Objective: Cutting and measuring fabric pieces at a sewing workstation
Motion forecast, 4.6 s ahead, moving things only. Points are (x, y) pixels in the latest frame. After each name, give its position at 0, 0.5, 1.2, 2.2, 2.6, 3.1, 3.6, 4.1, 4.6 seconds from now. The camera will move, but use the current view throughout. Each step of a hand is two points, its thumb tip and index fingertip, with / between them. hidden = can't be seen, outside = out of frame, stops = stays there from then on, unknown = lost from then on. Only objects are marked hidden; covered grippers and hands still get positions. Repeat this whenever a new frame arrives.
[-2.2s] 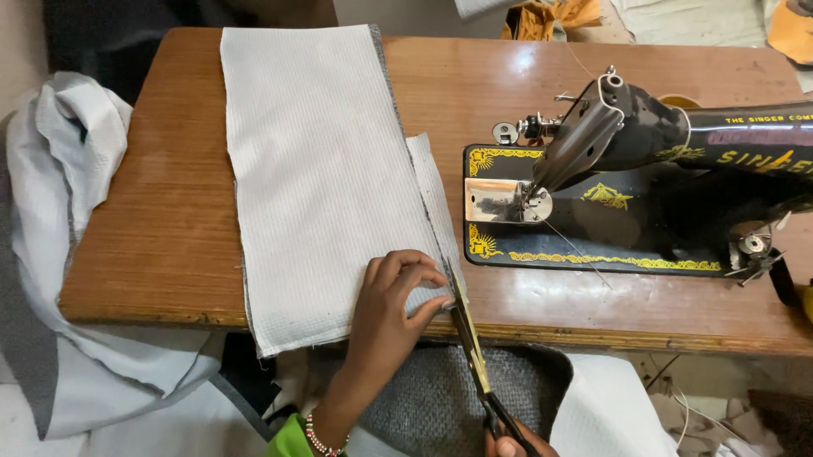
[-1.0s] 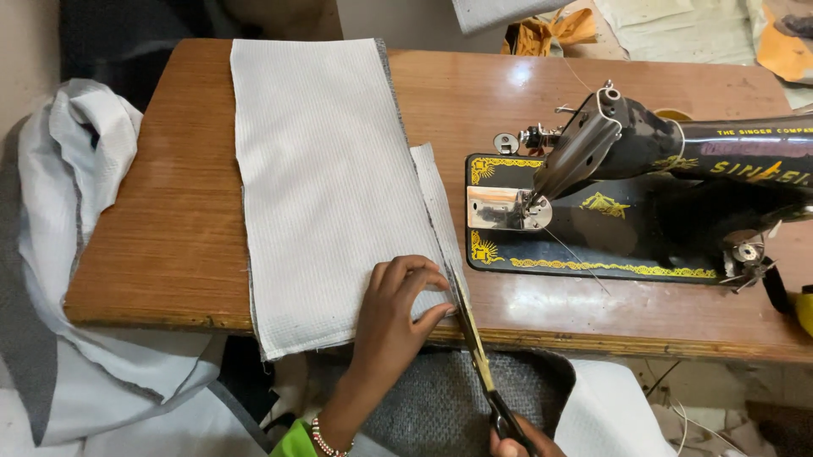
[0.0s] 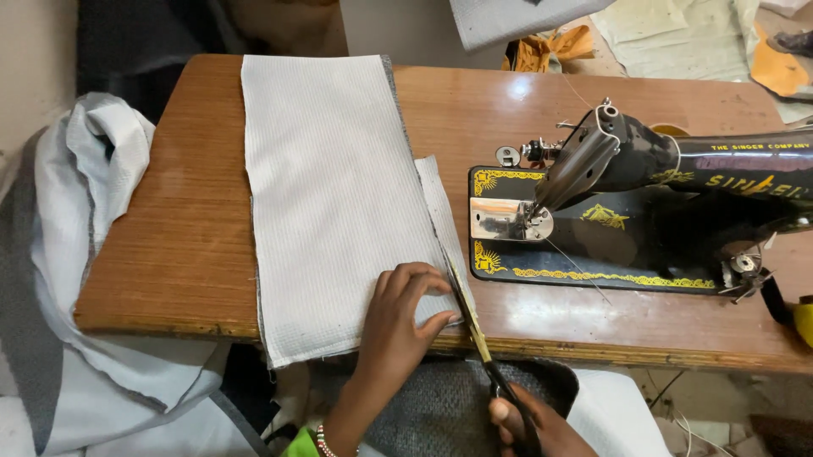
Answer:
black-handled tailor's scissors: (486, 355) (479, 337) (468, 358) (453, 343) (459, 350) (464, 353) (467, 344) (455, 305) (453, 303)
left hand: (456, 319)/(446, 292) (445, 306)/(436, 256) (442, 316)/(440, 275) (423, 225)/(418, 192) (428, 226)/(420, 190) stops
right hand: (495, 399)/(489, 409) (487, 369)/(489, 397) (475, 397)/(476, 434) (458, 377)/(451, 406) (461, 390)/(469, 415) (483, 389)/(470, 425) (491, 371)/(476, 409) (466, 322)/(457, 362) (455, 324)/(457, 355)

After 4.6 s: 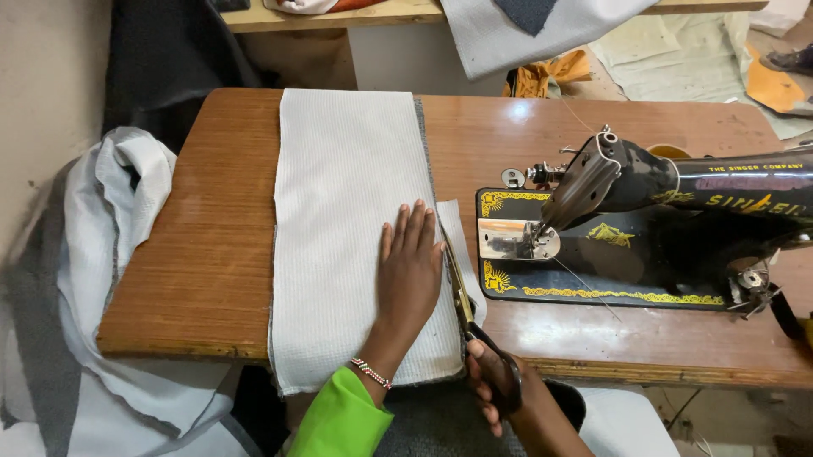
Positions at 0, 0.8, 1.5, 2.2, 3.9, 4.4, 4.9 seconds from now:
black-handled tailor's scissors: (467, 321) (464, 292) (465, 272) (632, 364) (632, 270) stops
long seamed grey fabric with white backing: (356, 240) (356, 242) (359, 242) (346, 243) (359, 241) (325, 251) (320, 252)
left hand: (443, 244)/(432, 211) (441, 244)/(433, 212) (439, 242)/(432, 209) (419, 262)/(421, 229) (435, 323)/(409, 289) (362, 319)/(360, 321) (352, 323)/(351, 331)
right hand: (469, 342)/(472, 374) (469, 307)/(469, 344) (472, 281)/(474, 321) (636, 421)/(638, 421) unknown

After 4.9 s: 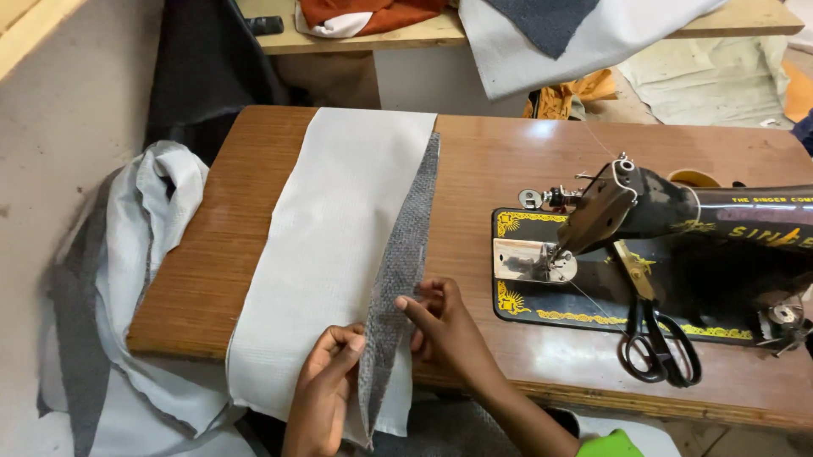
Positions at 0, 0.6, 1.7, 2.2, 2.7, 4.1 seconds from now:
long seamed grey fabric with white backing: (330, 267) (158, 365) outside outside outside outside
left hand: (357, 338)/(356, 347) outside/(30, 327) outside outside (314, 456)/(318, 437) outside
right hand: (401, 304)/(417, 294) (322, 449)/(324, 448) outside unknown

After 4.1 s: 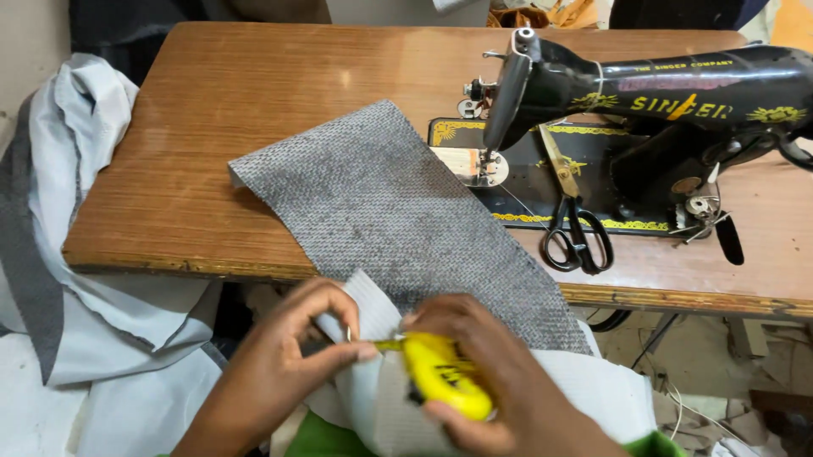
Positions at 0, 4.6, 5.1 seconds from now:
long seamed grey fabric with white backing: (419, 406) (467, 384) (570, 424)
yellow tape measure: (447, 376) (796, 368) outside
left hand: (371, 354)/(351, 337) (165, 302)/(203, 283) (649, 349)/(658, 337)
right hand: (435, 404)/(414, 334) (678, 323)/(664, 321) (701, 364)/(690, 361)

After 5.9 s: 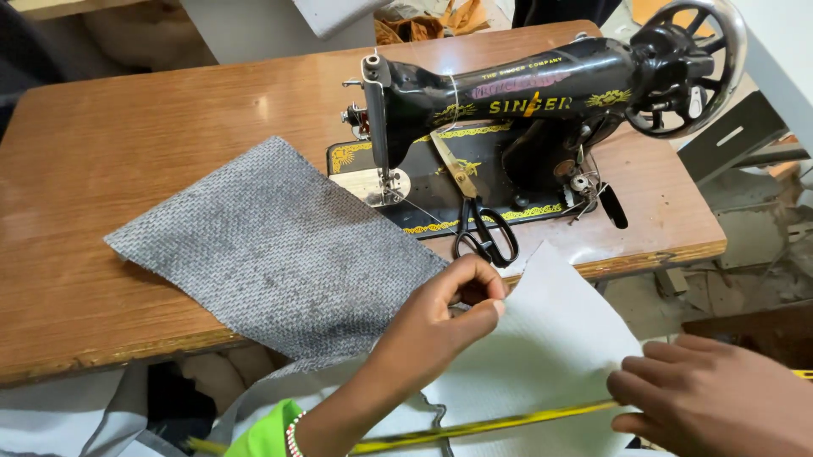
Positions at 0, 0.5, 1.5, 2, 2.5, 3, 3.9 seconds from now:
long seamed grey fabric with white backing: (521, 368) (504, 390) (431, 426) outside outside (241, 395) (118, 257)
yellow tape measure: (711, 394) (699, 353) (645, 187) stops
left hand: (498, 309)/(495, 305) (467, 329)/(462, 323) (406, 346)/(401, 339) (386, 407)/(389, 404) outside/(329, 382) (32, 447)/(40, 409) outside/(1, 296)
right hand: (611, 420)/(627, 396) (616, 302)/(623, 303) (646, 189)/(646, 191) (403, 418)/(403, 403) outside (388, 221)/(412, 263) (332, 273)/(323, 280)

